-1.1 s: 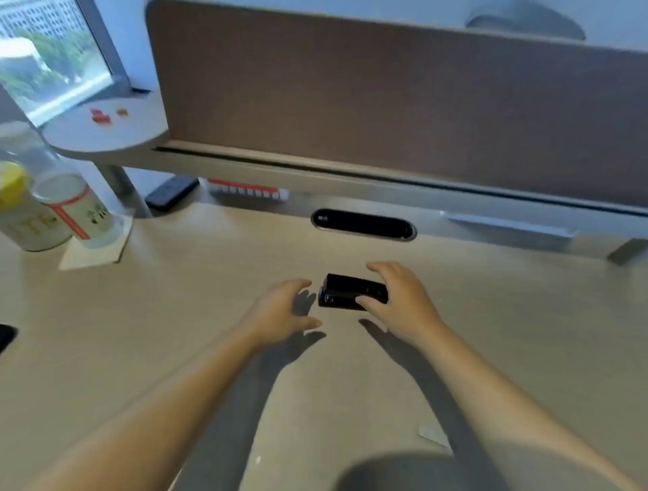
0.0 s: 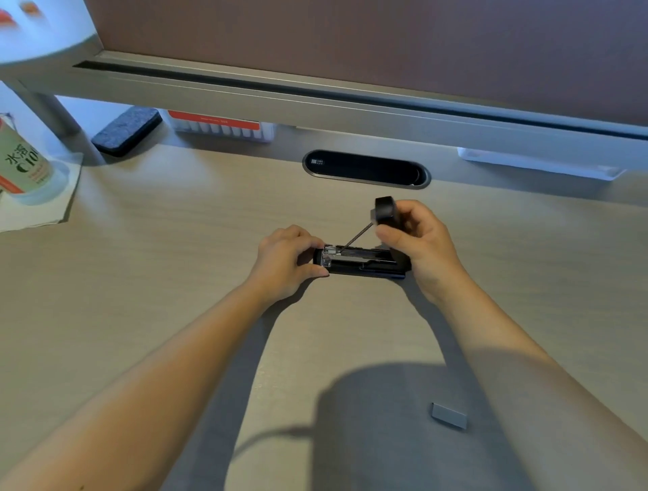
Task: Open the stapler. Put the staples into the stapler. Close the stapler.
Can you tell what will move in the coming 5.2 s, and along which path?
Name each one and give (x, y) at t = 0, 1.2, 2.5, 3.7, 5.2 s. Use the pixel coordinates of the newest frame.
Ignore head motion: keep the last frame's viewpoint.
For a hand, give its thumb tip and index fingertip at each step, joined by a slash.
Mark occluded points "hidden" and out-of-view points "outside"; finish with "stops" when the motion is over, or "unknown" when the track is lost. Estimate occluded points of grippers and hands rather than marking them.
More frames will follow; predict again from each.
black stapler: (364, 259) (400, 335) (383, 341) (386, 339) (380, 345)
silver strip of staples: (449, 416) (449, 416) (367, 314) (359, 312) hidden
left hand: (327, 268)/(324, 245) (331, 337)/(332, 313) (336, 337)/(338, 311) stops
right hand: (370, 229)/(378, 213) (482, 341)/(527, 304) (373, 322)/(368, 303) (396, 344)/(403, 298) (382, 324)/(378, 280)

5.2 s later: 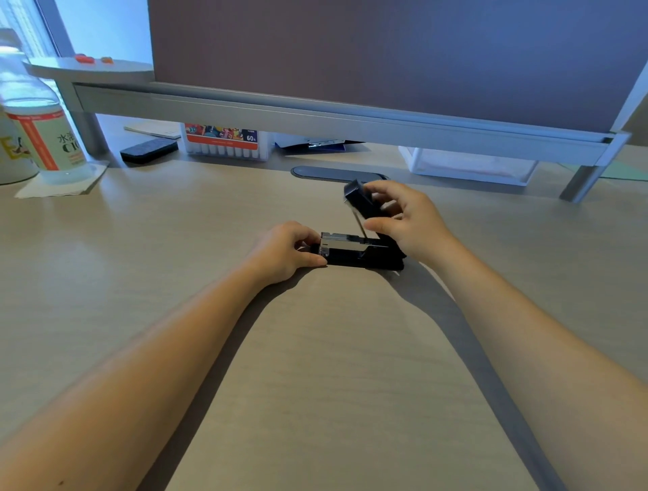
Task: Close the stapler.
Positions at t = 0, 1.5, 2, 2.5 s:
black stapler: (364, 249) (360, 246) (364, 244) (353, 207)
left hand: (326, 257)/(327, 242) (329, 224)/(325, 238) (328, 261)/(326, 242) (324, 217)/(318, 206)
right hand: (364, 217)/(356, 181) (372, 248)/(371, 229) (379, 258)/(377, 223) (367, 218)/(379, 195)

